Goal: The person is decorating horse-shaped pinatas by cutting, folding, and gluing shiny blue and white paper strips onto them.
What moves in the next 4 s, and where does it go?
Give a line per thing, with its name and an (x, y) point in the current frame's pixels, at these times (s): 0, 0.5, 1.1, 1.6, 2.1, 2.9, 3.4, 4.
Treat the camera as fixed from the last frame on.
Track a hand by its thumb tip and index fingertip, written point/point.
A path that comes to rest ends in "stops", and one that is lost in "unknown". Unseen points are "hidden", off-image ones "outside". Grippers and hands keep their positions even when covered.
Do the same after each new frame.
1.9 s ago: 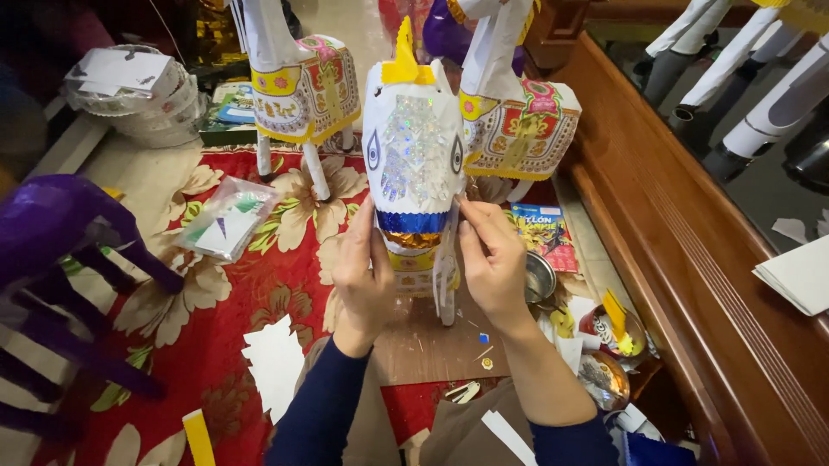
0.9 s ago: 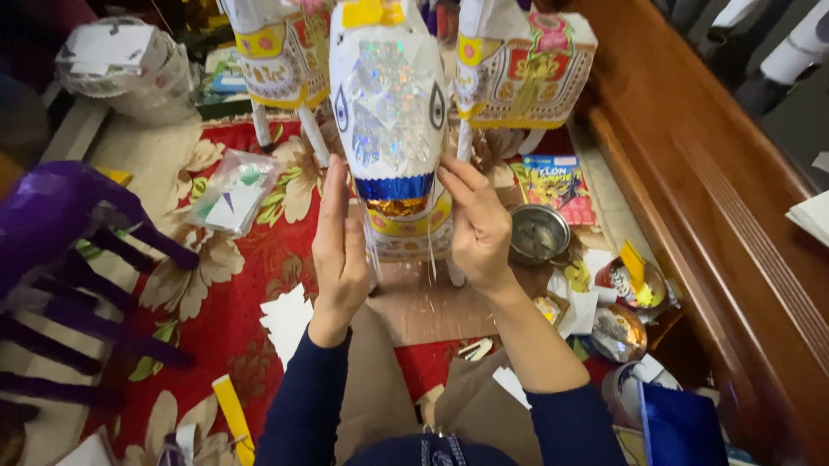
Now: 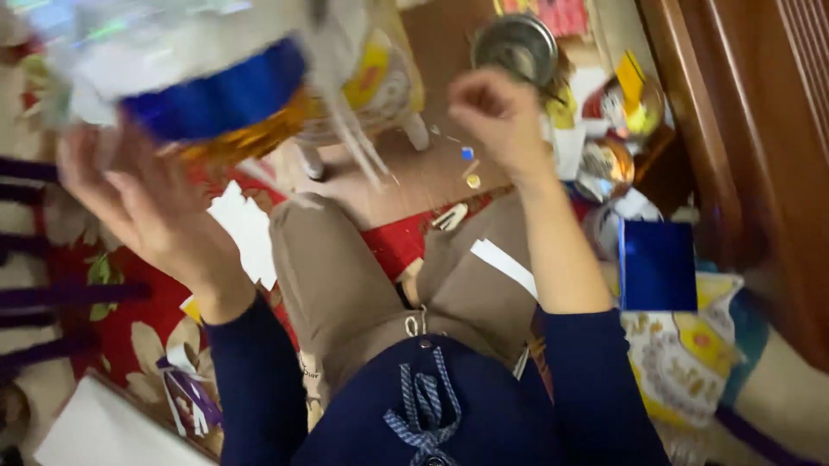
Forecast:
small paper flower cutout: hidden hidden hidden (461, 183) (405, 233) (405, 242) (406, 247) (403, 235)
left hand: (119, 168)/(72, 129) (386, 247)/(392, 237) (407, 248)/(414, 241) (411, 242)/(412, 234) (407, 236)/(405, 224) (402, 245)/(405, 240) (401, 249)/(405, 244) (400, 235)/(402, 232)
right hand: (456, 116)/(453, 97) (473, 192)/(477, 189) (472, 184)/(473, 189) (470, 183)/(463, 178) (463, 192)/(465, 190) (468, 190)/(465, 197) (474, 191)/(471, 199) (490, 59)/(487, 60)

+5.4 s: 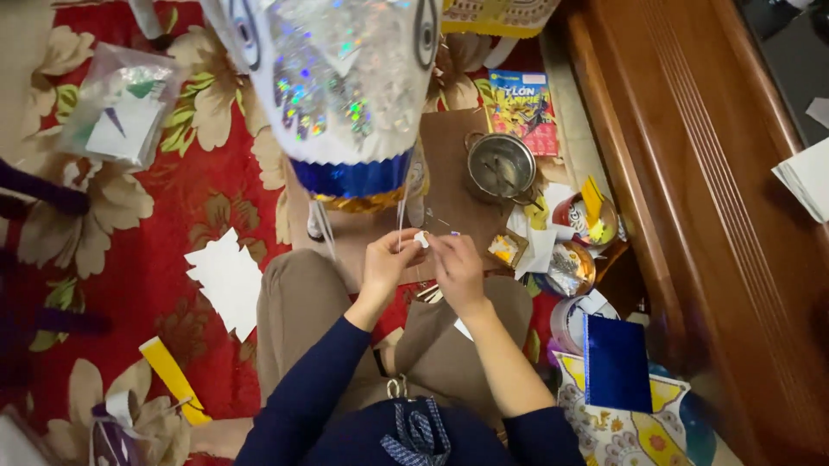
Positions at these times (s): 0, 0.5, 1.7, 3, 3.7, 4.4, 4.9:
small paper flower cutout: (455, 234) (426, 243) hidden hidden hidden hidden (404, 127)
left hand: (417, 246)/(416, 232) (412, 249)/(411, 235) (299, 207)/(307, 131) (281, 209)/(299, 129) (345, 253)/(338, 229) (401, 323)/(396, 320) (406, 313)/(408, 308)
right hand: (435, 245)/(424, 236) (434, 251)/(425, 246) (497, 164)/(499, 142) (432, 127)/(432, 109) (537, 267)/(539, 265) (525, 246)/(524, 238) (557, 266)/(554, 259)

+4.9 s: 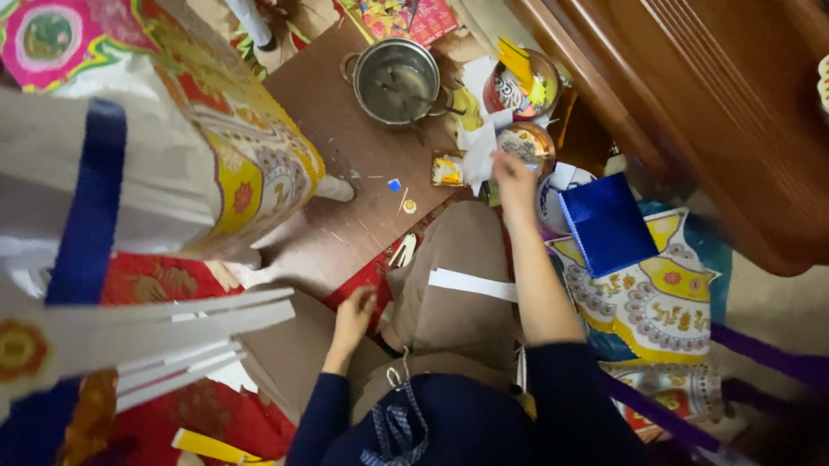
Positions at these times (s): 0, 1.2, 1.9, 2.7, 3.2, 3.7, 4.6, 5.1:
white paper horse ear piece: (479, 158) (382, 279) (374, 264) (357, 279) (361, 272) (345, 253) (343, 257) (341, 261)
left hand: (373, 298)/(375, 289) (375, 282)/(368, 276) (353, 279)/(356, 273) (361, 284)/(344, 256) (362, 283)/(344, 251) (343, 285)/(348, 282) (337, 282)/(338, 281) (335, 284)/(337, 284)
right hand: (497, 165)/(490, 158) (393, 279)/(387, 241) (388, 257)/(385, 254) (371, 291)/(372, 281) (372, 293)/(369, 286) (351, 288)/(339, 268) (404, 253)/(401, 245) (394, 243)/(391, 233)

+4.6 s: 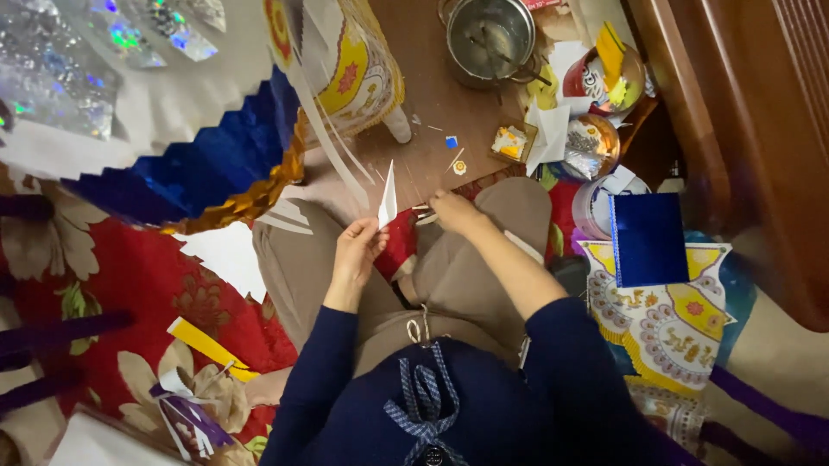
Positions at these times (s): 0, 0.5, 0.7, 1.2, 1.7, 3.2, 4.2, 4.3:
cream mini stapler: (426, 214) (421, 213) (422, 212) (410, 216) (401, 226) hidden (492, 231) (482, 231)
white paper horse ear piece: (387, 199) (385, 203) (385, 203) (389, 201) (409, 207) (408, 229) hidden hidden
white paper horse ear piece: hidden hidden hidden hidden hidden (562, 123) (425, 199) (430, 202)
left hand: (374, 222)/(375, 222) (372, 223)/(373, 224) (372, 222)/(374, 222) (374, 220)/(375, 221) (383, 220)/(387, 216) (391, 238)/(390, 237) (433, 211)/(425, 203) (428, 212)/(419, 203)
right hand: (438, 218)/(437, 209) (429, 206)/(428, 196) (429, 215)/(422, 203) (408, 221)/(404, 209) (390, 237)/(393, 222) (548, 149)/(557, 142) (468, 208)/(466, 171) (455, 208)/(450, 179)

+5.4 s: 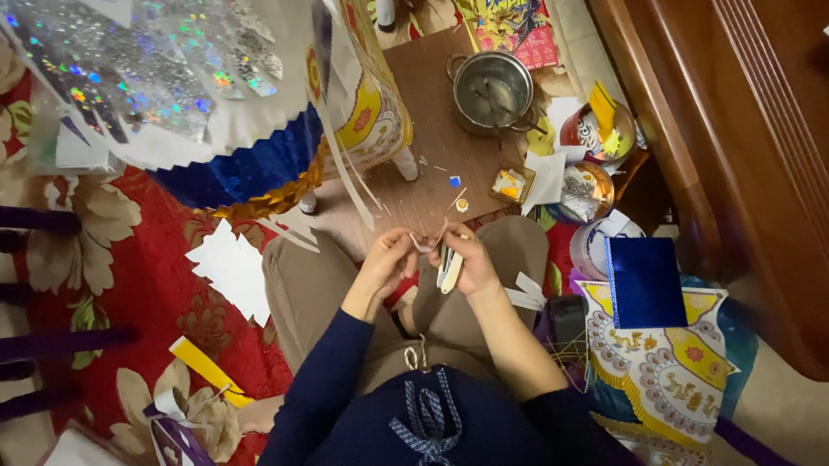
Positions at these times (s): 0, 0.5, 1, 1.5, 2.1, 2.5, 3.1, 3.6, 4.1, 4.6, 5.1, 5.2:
cream mini stapler: (449, 268) (451, 259) (445, 257) (448, 244) (443, 244) (450, 236) (467, 251) (468, 246) (453, 245) (455, 242) (449, 244) (448, 245)
white paper horse ear piece: (426, 242) (423, 235) (420, 224) (420, 229) (418, 225) (434, 219) (431, 220) (430, 223) (435, 221) (424, 216) stops
left hand: (408, 232)/(416, 235) (419, 235)/(418, 211) (413, 237)/(412, 199) (418, 234)/(416, 191) (415, 236)/(408, 190) (413, 246)/(413, 242) (407, 238)/(407, 236) (409, 237)/(410, 235) (414, 239)/(414, 235) (411, 237)/(413, 234) (419, 239)/(421, 234) (422, 240)/(422, 235)
right hand: (446, 231)/(444, 226) (430, 239)/(433, 231) (424, 238)/(427, 230) (423, 246)/(424, 239) (419, 249)/(418, 241) (426, 237)/(434, 214) (447, 225)/(466, 190) (449, 227)/(453, 224) (430, 237)/(431, 238) (434, 238)/(431, 230) (425, 240)/(435, 240) (425, 239)/(436, 242)

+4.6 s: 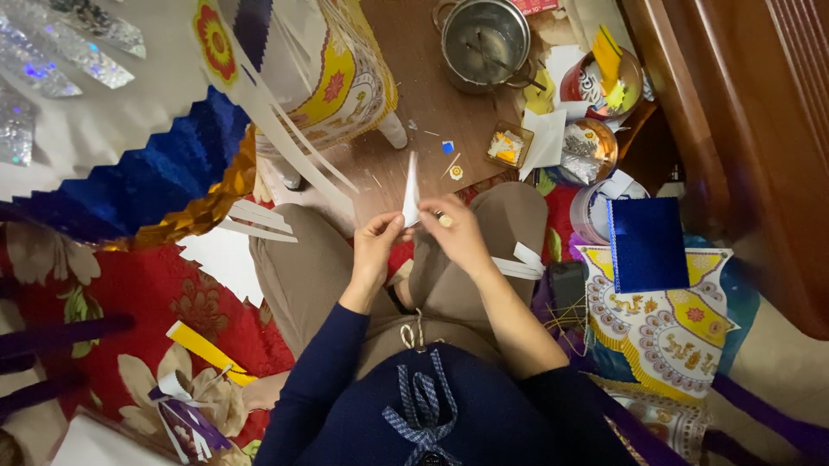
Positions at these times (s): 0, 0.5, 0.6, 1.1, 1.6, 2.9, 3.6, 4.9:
cream mini stapler: (444, 221) (438, 224) (437, 224) (441, 228) (417, 232) (409, 237) (430, 175) (437, 177)
white paper horse ear piece: (411, 195) (416, 194) (417, 195) (406, 196) (427, 211) (400, 228) (382, 215) (376, 191)
left hand: (399, 218)/(401, 215) (407, 220)/(409, 215) (410, 222)/(410, 216) (394, 215)/(398, 212) (404, 223)/(407, 219) (404, 250)/(399, 225) (368, 229)/(373, 220) (380, 206)/(375, 199)
right hand: (422, 219)/(418, 210) (414, 221)/(424, 220) (413, 220)/(425, 223) (442, 208)/(432, 198) (403, 246)/(416, 233) (417, 238)/(399, 210) (424, 189)/(424, 167) (491, 91)/(488, 74)

